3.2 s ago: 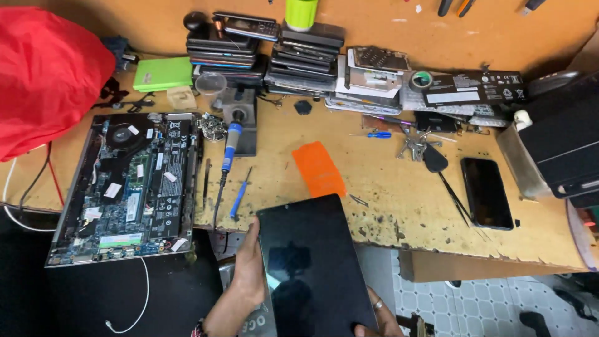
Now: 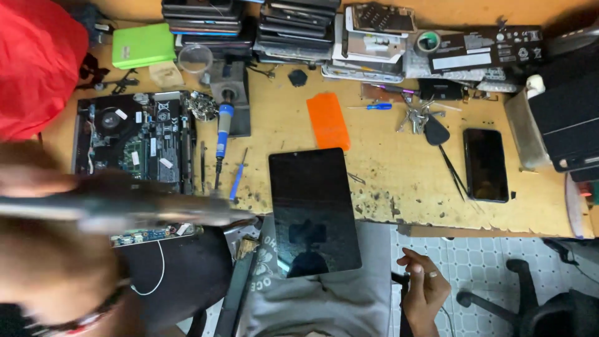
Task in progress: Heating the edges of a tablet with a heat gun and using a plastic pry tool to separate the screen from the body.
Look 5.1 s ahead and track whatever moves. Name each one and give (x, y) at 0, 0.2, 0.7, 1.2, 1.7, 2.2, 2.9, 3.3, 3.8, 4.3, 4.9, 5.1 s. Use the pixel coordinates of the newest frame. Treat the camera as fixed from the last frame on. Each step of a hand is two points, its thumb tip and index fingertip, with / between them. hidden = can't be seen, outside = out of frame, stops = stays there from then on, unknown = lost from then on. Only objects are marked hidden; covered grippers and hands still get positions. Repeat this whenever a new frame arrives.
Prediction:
black heat gun with hose: (140, 211) (245, 153) (301, 91) (296, 83) (297, 86) (298, 87) (299, 86) (298, 85) (296, 82) (290, 80) stops
left hand: outside (174, 145)/(219, 126) (297, 91)/(333, 93) (273, 69)/(302, 80) (277, 70)/(303, 83) (283, 70)/(306, 85) (284, 74)/(307, 86) (282, 70)/(305, 83) (282, 63)/(302, 80) (277, 59)/(297, 78) stops
right hand: (418, 261)/(405, 251) (420, 263)/(410, 255) (386, 186)/(384, 182) (372, 176)/(369, 175) (364, 176)/(363, 171) stops

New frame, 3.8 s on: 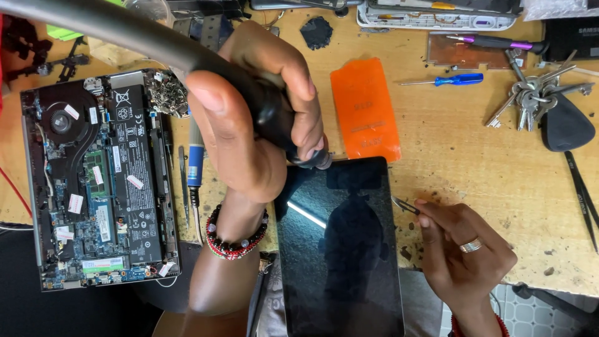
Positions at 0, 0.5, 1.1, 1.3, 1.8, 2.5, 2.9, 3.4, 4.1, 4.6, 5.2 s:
black heat gun with hose: (273, 114) (260, 109) (256, 108) (256, 109) (272, 110) (282, 116) (273, 113) (269, 108) (286, 116) (297, 123) (282, 115)
left hand: (207, 84)/(299, 90) (192, 71)/(287, 84) (183, 71)/(284, 78) (182, 72)/(281, 79) (204, 84)/(292, 83) (221, 91)/(307, 93) (201, 82)/(290, 88) (201, 72)/(289, 80) (223, 94)/(301, 89) (236, 107)/(310, 101) (216, 88)/(296, 89)

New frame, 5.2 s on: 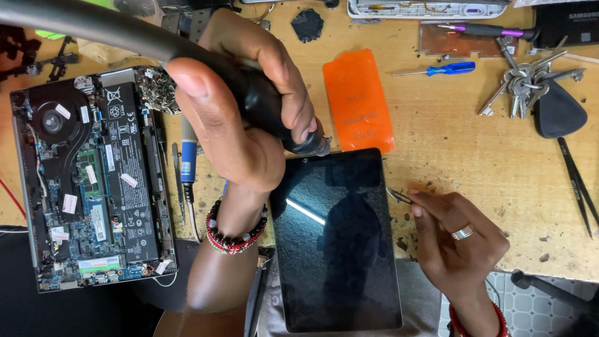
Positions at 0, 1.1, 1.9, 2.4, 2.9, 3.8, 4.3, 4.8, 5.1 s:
black heat gun with hose: (264, 103) (275, 111) (262, 101) (256, 98) (270, 103) (276, 109) (259, 101) (272, 106) (277, 111)
left hand: (190, 73)/(279, 78) (208, 98)/(293, 92) (189, 67)/(279, 75) (182, 61)/(272, 70) (198, 76)/(285, 79) (206, 82)/(290, 85) (183, 65)/(275, 72) (203, 77)/(286, 80) (204, 89)/(288, 84)

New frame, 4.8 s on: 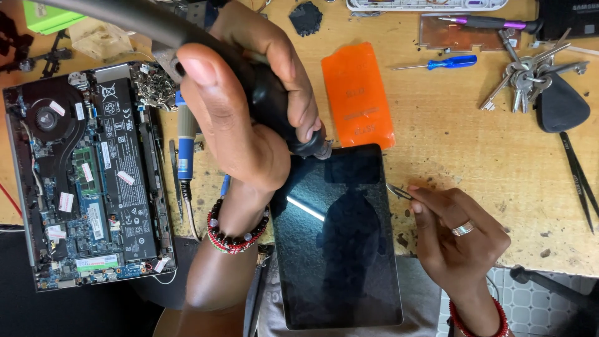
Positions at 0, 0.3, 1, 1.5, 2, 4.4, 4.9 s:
black heat gun with hose: (270, 99) (274, 104) (261, 98) (257, 96) (270, 111) hidden hidden
left hand: (195, 67)/(284, 72) (197, 80)/(286, 77) (181, 59)/(275, 65) (173, 53)/(271, 64) (197, 84)/(286, 77) unknown

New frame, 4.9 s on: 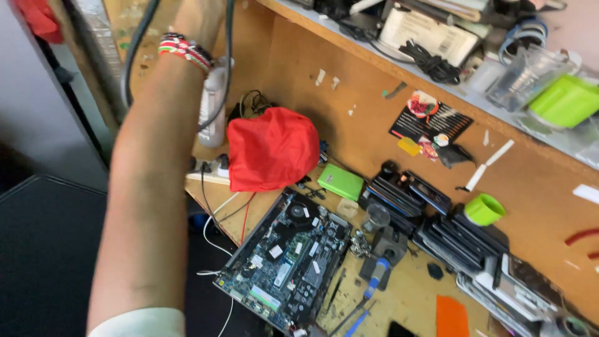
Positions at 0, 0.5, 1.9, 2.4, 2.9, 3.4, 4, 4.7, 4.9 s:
black tablet: (402, 330) (402, 330) outside outside outside stops
orange plastic pry sheet: (452, 318) (452, 318) outside outside outside outside outside outside outside

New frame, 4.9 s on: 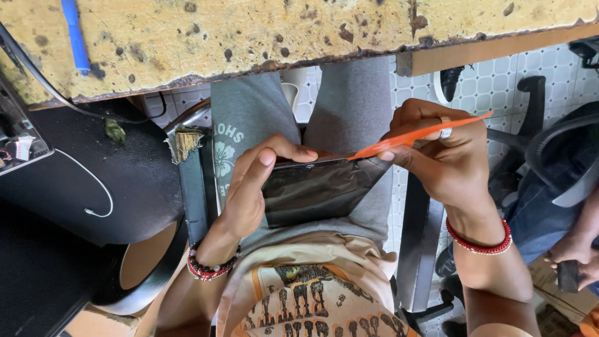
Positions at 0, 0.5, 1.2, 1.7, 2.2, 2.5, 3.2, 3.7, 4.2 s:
orange plastic pry sheet: (418, 134) (406, 116) (407, 97) (424, 113) (430, 127) (424, 139) (393, 92) (407, 106) (403, 125)
right hand: (377, 149)/(379, 147) (384, 152)/(387, 133) (388, 144)/(394, 128) (386, 152)/(380, 129) (372, 143)/(394, 148) (369, 130)/(366, 146) (364, 150)/(364, 135) (353, 149)/(360, 135) (345, 144)/(345, 145)

